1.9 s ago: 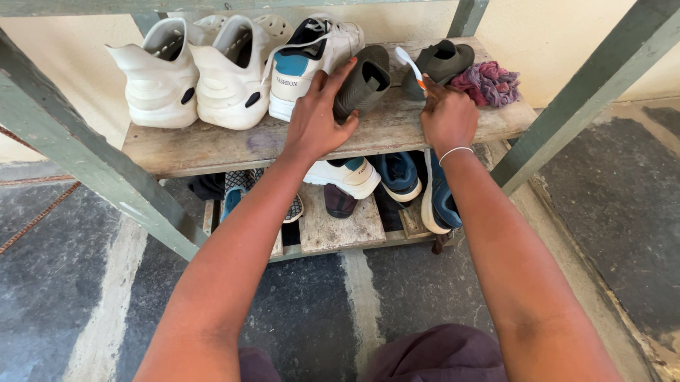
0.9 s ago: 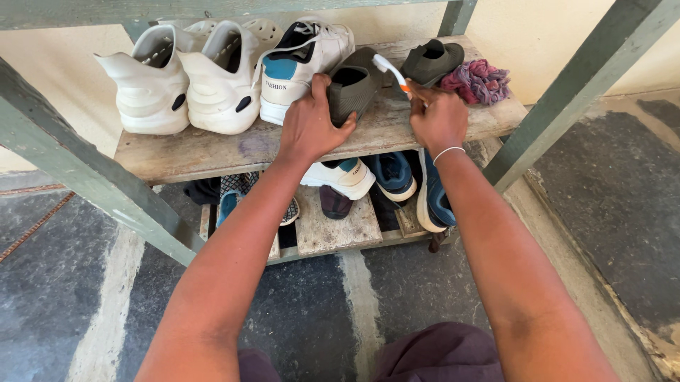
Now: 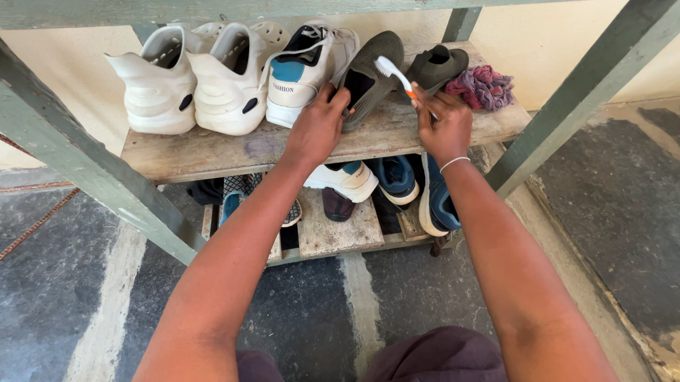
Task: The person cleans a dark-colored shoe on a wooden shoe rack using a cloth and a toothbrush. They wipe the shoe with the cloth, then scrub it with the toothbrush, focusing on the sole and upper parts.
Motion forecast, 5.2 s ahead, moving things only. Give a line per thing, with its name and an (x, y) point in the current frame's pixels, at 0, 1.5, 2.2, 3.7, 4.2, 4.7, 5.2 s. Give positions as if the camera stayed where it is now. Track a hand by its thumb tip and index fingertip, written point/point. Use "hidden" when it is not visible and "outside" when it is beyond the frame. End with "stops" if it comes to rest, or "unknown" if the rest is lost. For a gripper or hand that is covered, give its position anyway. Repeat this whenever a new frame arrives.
dark olive slip-on shoe: (371, 74) (358, 87) stops
white and orange toothbrush: (410, 92) (409, 104) (399, 105) (391, 84) (388, 91) (391, 93) (399, 81)
left hand: (340, 117)/(344, 97) (334, 94)/(334, 78) (333, 87)/(330, 81) stops
right hand: (415, 102)/(413, 84) (411, 111)/(409, 96) (407, 113)/(401, 97) (402, 95)/(386, 82) (398, 99)/(379, 87) (397, 100)/(381, 92) (413, 91)/(395, 74)

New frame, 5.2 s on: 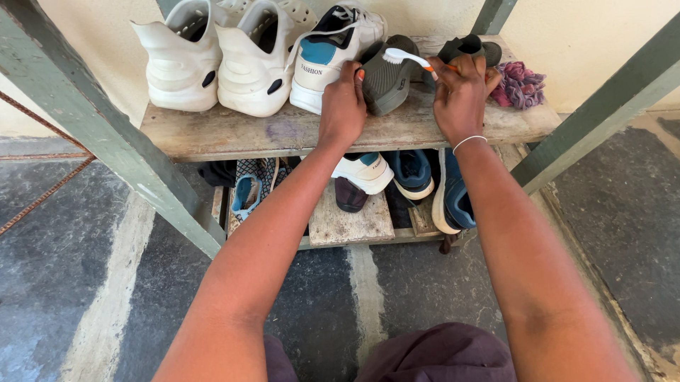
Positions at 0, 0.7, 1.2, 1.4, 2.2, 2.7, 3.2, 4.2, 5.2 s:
white and orange toothbrush: (431, 69) (428, 84) (429, 75) (430, 74) (427, 80) (430, 77) (419, 99) (435, 89) (439, 85)
left hand: (360, 72)/(359, 69) (360, 71)/(360, 70) (372, 73)/(364, 70) (372, 72)/(364, 67) (370, 72)/(360, 69) (366, 70)/(363, 70) (364, 70)/(364, 64) (401, 115)/(382, 58) (394, 116)/(390, 55)
right hand: (444, 81)/(428, 62) (417, 87)/(426, 79) (420, 81)/(425, 71) (424, 78)/(429, 68) (421, 82)/(427, 77) (422, 80)/(431, 73) (412, 100)/(419, 92) (417, 95)/(426, 85) (431, 94)/(419, 80)

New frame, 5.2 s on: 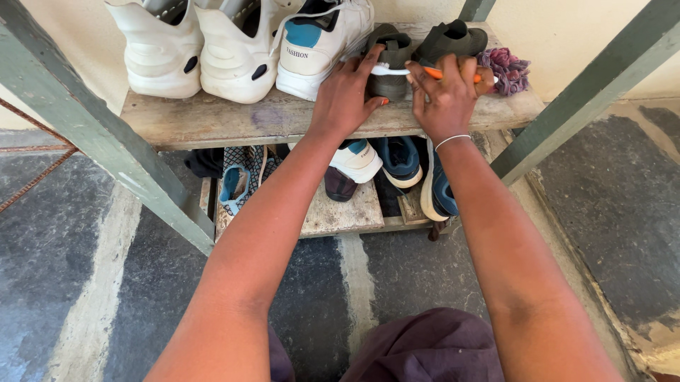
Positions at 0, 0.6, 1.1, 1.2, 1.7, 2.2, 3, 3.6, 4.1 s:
white and orange toothbrush: (428, 72) (431, 79) (421, 83) (422, 84) (422, 92) (423, 86) (439, 70) (436, 69) (433, 68)
left hand: (384, 104)/(378, 41) (384, 104)/(377, 40) (384, 105)/(376, 41) (384, 104)/(376, 40) (383, 105)/(377, 40) (383, 104)/(376, 40) (372, 104)/(391, 41) (386, 100)/(371, 38) (388, 99)/(359, 42)
right hand: (420, 82)/(408, 67) (425, 75)/(426, 67) (421, 80)/(416, 75) (418, 81)/(417, 79) (415, 90)/(418, 85) (420, 84)/(424, 82) (435, 69)/(438, 69) stops

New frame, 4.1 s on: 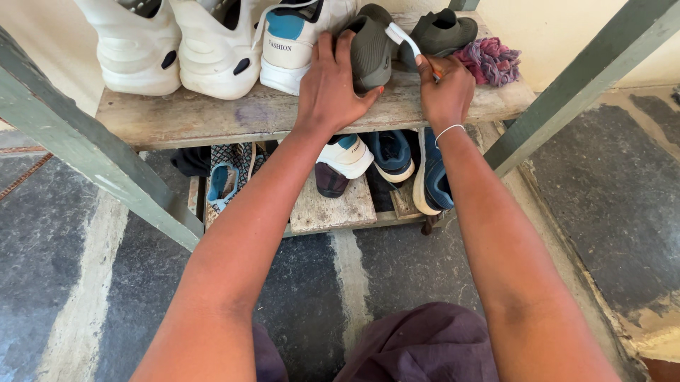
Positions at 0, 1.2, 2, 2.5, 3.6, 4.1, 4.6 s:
dark olive slip-on shoe: (370, 47) (366, 27) (363, 24) (383, 53) (382, 50) (384, 51) (378, 52)
white and orange toothbrush: (421, 59) (417, 54) (410, 49) (407, 40) (407, 55) (406, 55) (420, 48)
left hand: (375, 93)/(343, 33) (350, 89)/(358, 54) (347, 89)/(371, 53) (358, 93)/(369, 69) (351, 85)/(365, 67) (367, 93)/(357, 23) (352, 97)/(365, 36)
right hand: (419, 59)/(424, 58) (417, 58)/(421, 48) (410, 56)/(414, 49) (414, 54)/(409, 23) (416, 64)/(409, 45) (416, 65)/(409, 43) (428, 60)/(423, 37)

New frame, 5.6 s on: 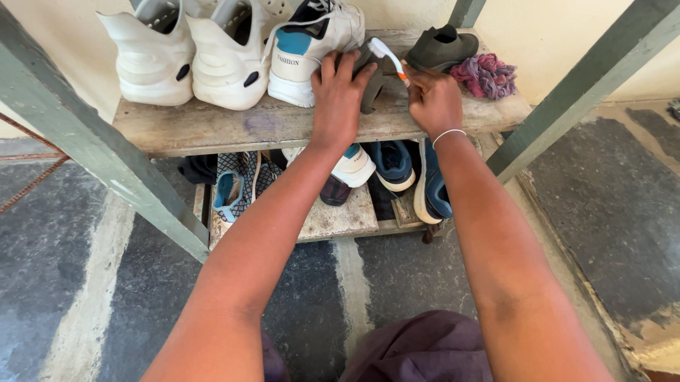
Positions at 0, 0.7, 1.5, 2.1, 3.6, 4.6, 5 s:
dark olive slip-on shoe: (374, 74) (368, 61) stops
white and orange toothbrush: (402, 73) (410, 73) (417, 70) (415, 73) (411, 86) stops
left hand: (349, 94)/(370, 63) (348, 104)/(356, 62) (362, 95)/(370, 85) (362, 97)/(365, 94) (364, 93)/(363, 94) (349, 99)/(361, 93) (336, 100)/(354, 78)
right hand: (410, 83)/(401, 64) (409, 78)/(408, 63) (417, 73)/(413, 63) (414, 77)/(412, 68) (404, 90)/(406, 82) (403, 85)/(408, 75) (406, 80)/(410, 76)

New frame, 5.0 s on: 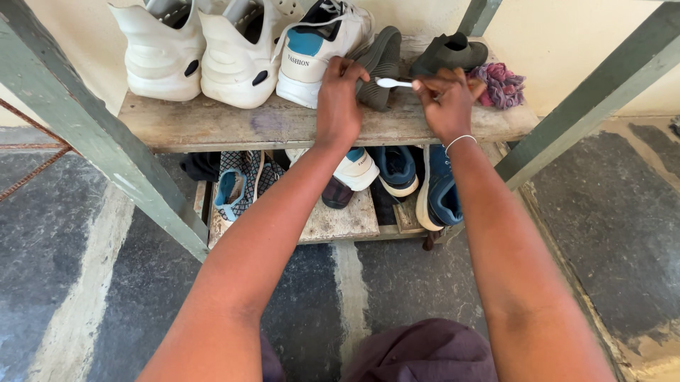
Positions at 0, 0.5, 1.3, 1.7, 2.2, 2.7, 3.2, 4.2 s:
white and orange toothbrush: (421, 85) (417, 85) (421, 81) (428, 77) (428, 80) (435, 78) (435, 75) (431, 81)
right hand: (414, 83)/(418, 80) (410, 84)/(413, 81) (415, 77)/(421, 79) (424, 77)/(426, 75) (419, 77)/(427, 75) (426, 76)/(431, 74) (426, 73)/(432, 73) (424, 78)/(430, 79)

